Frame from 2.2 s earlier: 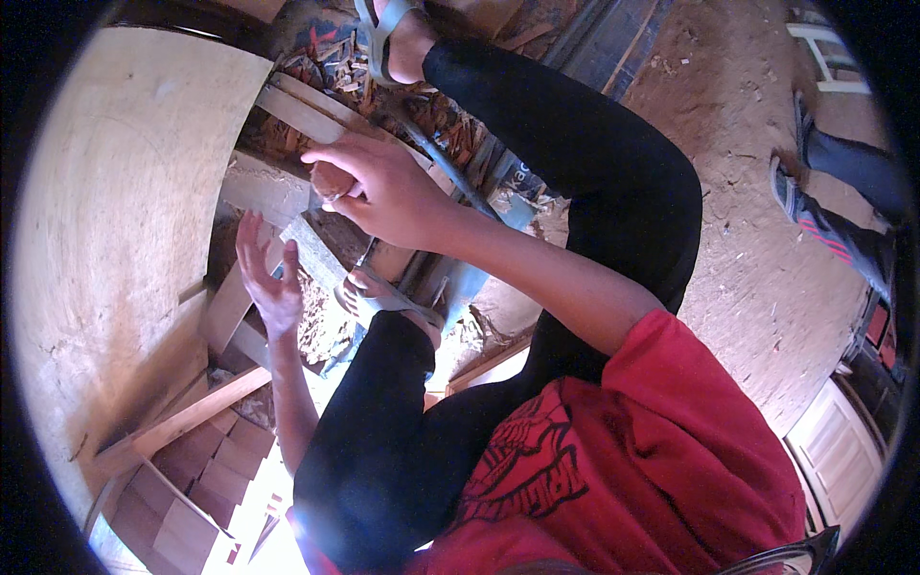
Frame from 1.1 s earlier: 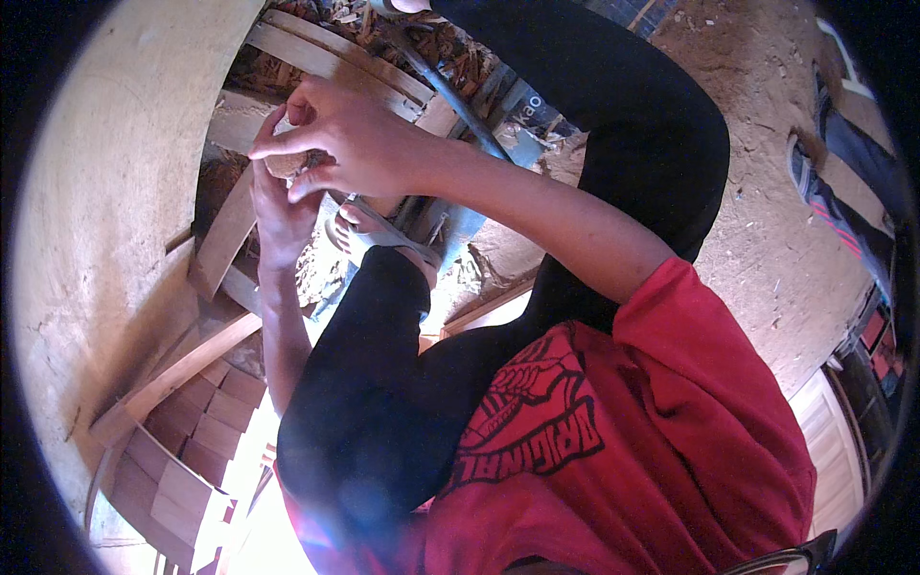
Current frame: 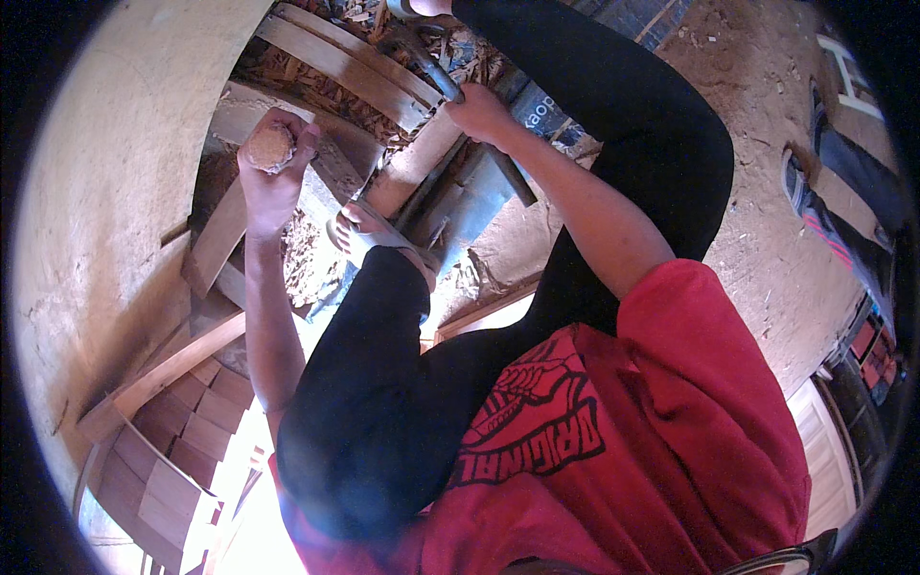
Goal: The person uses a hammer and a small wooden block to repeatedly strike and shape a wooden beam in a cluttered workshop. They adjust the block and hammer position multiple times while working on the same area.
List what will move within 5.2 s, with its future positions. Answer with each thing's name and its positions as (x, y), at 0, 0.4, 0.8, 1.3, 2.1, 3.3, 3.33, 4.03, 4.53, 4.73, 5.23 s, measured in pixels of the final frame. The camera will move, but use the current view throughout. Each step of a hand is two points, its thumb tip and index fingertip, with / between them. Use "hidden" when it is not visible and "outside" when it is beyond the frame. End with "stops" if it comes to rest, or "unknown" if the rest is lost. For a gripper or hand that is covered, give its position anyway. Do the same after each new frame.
wooden-handled chisel: (272, 148) (270, 147) (273, 140) (255, 149) (282, 127) (286, 132) (286, 132) (280, 139) (277, 143) (283, 144) hidden
metal claw hammer: (454, 95) (415, 79) (357, 105) (373, 144) (377, 116) (412, 128) (414, 123) (394, 153) (379, 149) (396, 153) (406, 163)
left hand: (316, 128)/(305, 136) (315, 130)/(303, 138) (313, 133)/(306, 130) (295, 138)/(285, 118) (319, 117)/(317, 101) (321, 126)/(318, 119) (322, 126)/(320, 120) (309, 132)/(299, 109) (313, 133)/(299, 108) (310, 132)/(297, 104) (308, 132)/(301, 113)
right hand: (446, 104)/(456, 101) (423, 104)/(423, 72) (476, 164)/(425, 88) (487, 194)/(433, 130) (494, 168)/(438, 102) (512, 194)/(476, 127) (513, 192)/(481, 124) (496, 203)/(447, 145) (490, 209)/(445, 144) (496, 203)/(455, 144) (493, 214)/(454, 156)

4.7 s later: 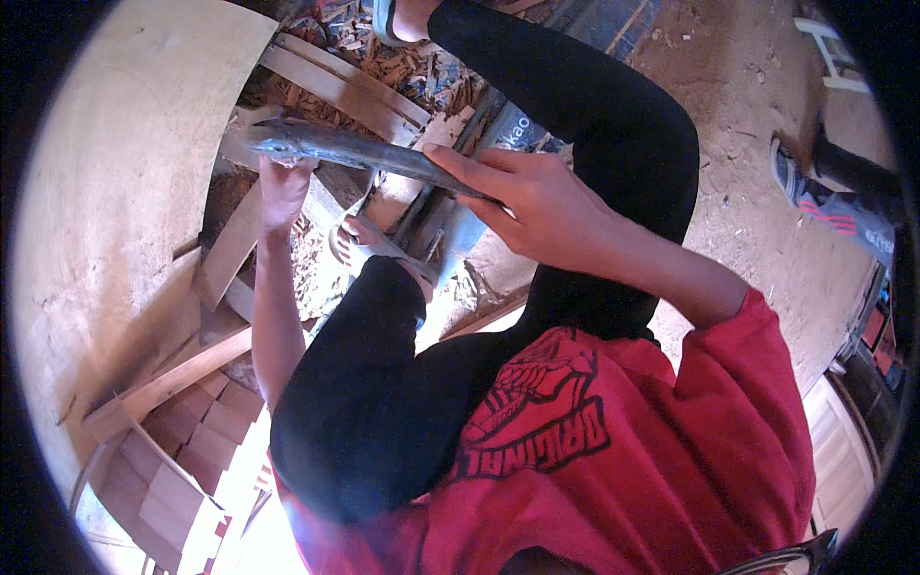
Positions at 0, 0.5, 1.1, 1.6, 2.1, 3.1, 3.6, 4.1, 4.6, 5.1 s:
wooden-handled chisel: (286, 162) hidden hidden (287, 156) (292, 153) (298, 145) (296, 148) (294, 144) (284, 153) (283, 154)
metal claw hammer: (377, 158) (387, 167) (381, 166) (363, 153) (376, 157) (362, 142) (366, 158) (385, 138) (368, 134) (360, 120)
left hand: (310, 151)/(298, 126) (308, 151)/(302, 134) (308, 149)/(301, 130) (314, 154)/(307, 137) (317, 152)/(310, 137) (327, 148)/(321, 141) (324, 143)/(318, 139) (322, 142)/(316, 134) (315, 143)/(310, 137) (315, 156)/(306, 136)
right hand: (470, 200)/(427, 148) (469, 211)/(429, 160) (460, 209)/(421, 157) (457, 213)/(419, 157) (465, 206)/(430, 152) (452, 207)/(424, 148) (451, 212)/(423, 152) (450, 195)/(423, 138) (451, 195)/(418, 135) (449, 185)/(417, 123)

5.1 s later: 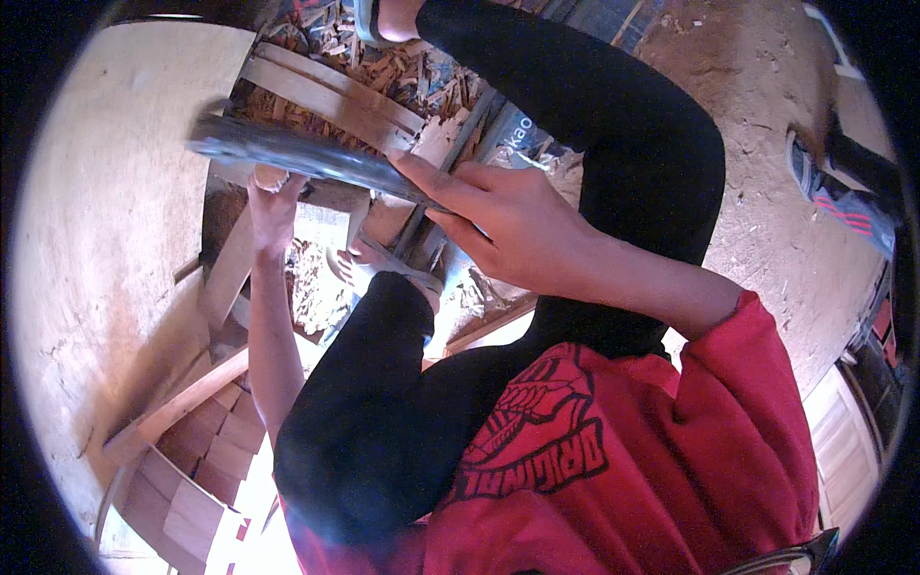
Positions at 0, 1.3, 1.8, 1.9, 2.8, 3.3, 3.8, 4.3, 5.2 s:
wooden-handled chisel: (270, 177) (269, 160) (248, 238) (245, 249) (261, 270) (318, 254) (323, 269) (314, 267) (308, 230)
metal claw hammer: (331, 162) (347, 113) (431, 153) (439, 150) (359, 197) stops
small notched wooden block: (328, 210) (328, 210) (328, 210) (328, 210) (328, 210) (340, 177) (355, 177) (353, 176) (331, 169)
left hand: (304, 176)/(292, 155) (312, 151)/(302, 149) (296, 221)/(276, 213) (293, 226)/(274, 202) (284, 270)/(252, 213) (303, 215)/(308, 205) (306, 215)/(306, 207) (305, 211)/(305, 206) (292, 200)/(283, 202)
right hand: (440, 219)/(397, 156) (430, 162)/(400, 103) (457, 164)/(445, 132) (463, 165)/(453, 137) (260, 236)/(265, 208) (367, 246)/(341, 201) (373, 256)/(342, 218) (375, 254)/(337, 227) (372, 210)/(333, 188)

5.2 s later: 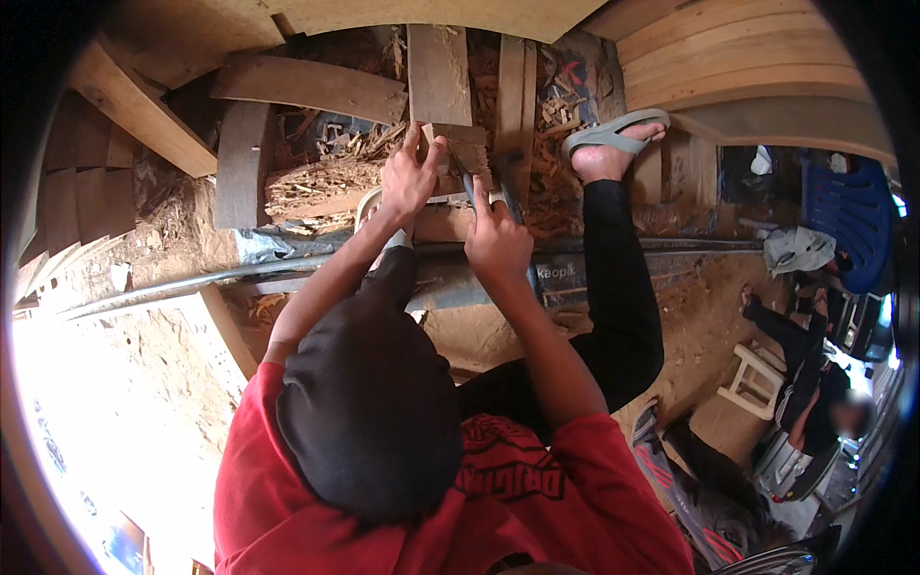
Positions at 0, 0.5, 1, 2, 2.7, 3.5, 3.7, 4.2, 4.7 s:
wooden-handled chisel: (469, 184) (485, 186) (552, 213) (538, 224) (542, 220) (547, 213) (547, 213) (547, 213) hidden
metal claw hammer: (510, 194) (510, 194) (510, 194) (510, 194) (510, 194) (510, 194) (510, 194) (514, 226) (513, 252)
small notched wooden block: (457, 155) (460, 155) (440, 158) (448, 158) (446, 153) (436, 148) (432, 151) (448, 157) (452, 147)
left hand: (441, 138)/(411, 120) (453, 131)/(428, 111) (430, 126)/(431, 109) (416, 148)/(430, 131) (424, 142)/(407, 112) (444, 195)/(396, 134) (443, 195)/(395, 136) (425, 166)/(392, 142) (425, 171)/(414, 165)
right hand: (473, 219)/(480, 179) (483, 214)/(486, 173) (539, 230)/(561, 205) (530, 244)/(544, 220) (513, 250)/(528, 226) (444, 162)/(443, 138) (440, 161)/(439, 139) (511, 234)/(532, 219) (498, 247)/(513, 226)

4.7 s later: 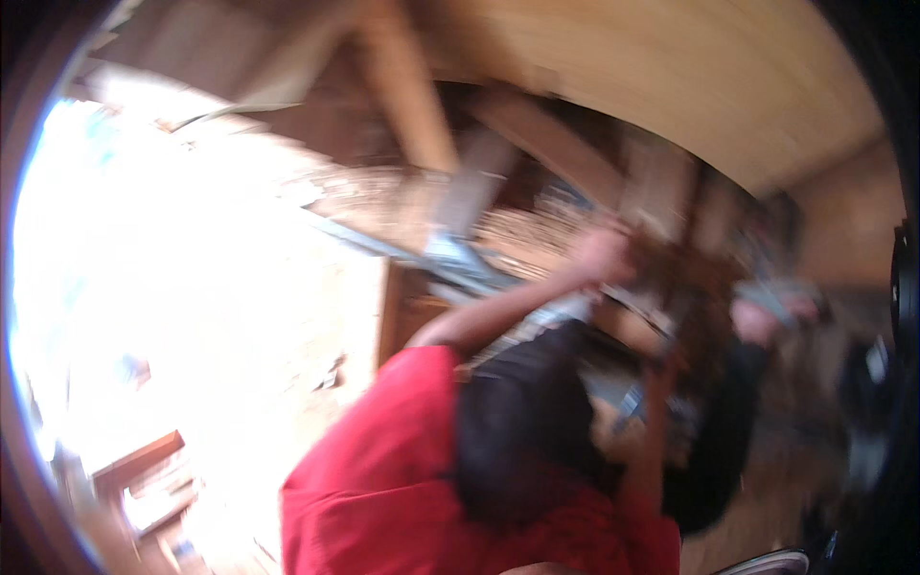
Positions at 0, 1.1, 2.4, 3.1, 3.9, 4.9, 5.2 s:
metal claw hammer: (654, 371) (681, 320) (675, 319) (676, 319) (665, 308) (654, 297) (665, 323)
small notched wooden block: (647, 256) (645, 234) (636, 288) (651, 238) (616, 248) (639, 241) (646, 249)
left hand: (621, 268)/(614, 257) (650, 246)/(658, 206) (648, 259)/(649, 249) (661, 247)/(660, 212) (645, 228)/(644, 221) (651, 234)/(627, 189) (644, 238)/(629, 193)
right hand: (642, 361)/(663, 348) (659, 342)/(670, 340) (659, 367)/(671, 355) (667, 334)/(667, 326) (661, 328)/(658, 320) (648, 315)/(639, 312) (671, 322)/(660, 313)

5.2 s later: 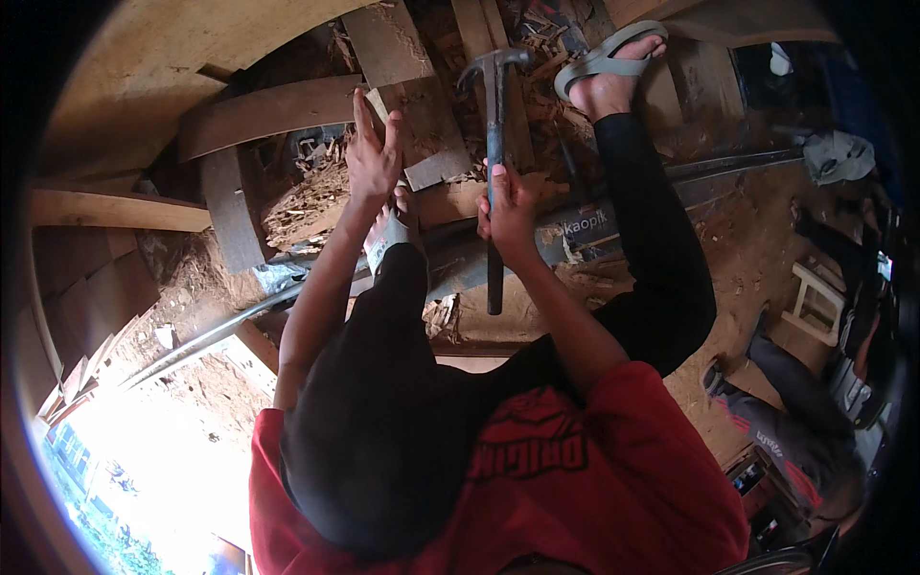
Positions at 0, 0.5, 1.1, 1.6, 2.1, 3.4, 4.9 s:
wooden-handled chisel: (574, 175) (574, 175) (574, 175) (574, 175) (574, 175) (570, 157) (421, 150)
metal claw hammer: (494, 170) (495, 173) (540, 174) (527, 173) (531, 188) (521, 191) (521, 191)
left hand: (400, 115)/(355, 89) (392, 121)/(358, 104) (378, 113)/(358, 89) (396, 96)/(391, 66) (413, 121)/(410, 100) (444, 156)/(398, 101) (397, 113)/(389, 93)
right hand: (497, 166)/(481, 164) (490, 170)/(480, 170) (523, 170)/(529, 182) (509, 183)/(516, 183) (516, 196)/(520, 184) (566, 179)/(586, 156) (457, 165)/(455, 133)

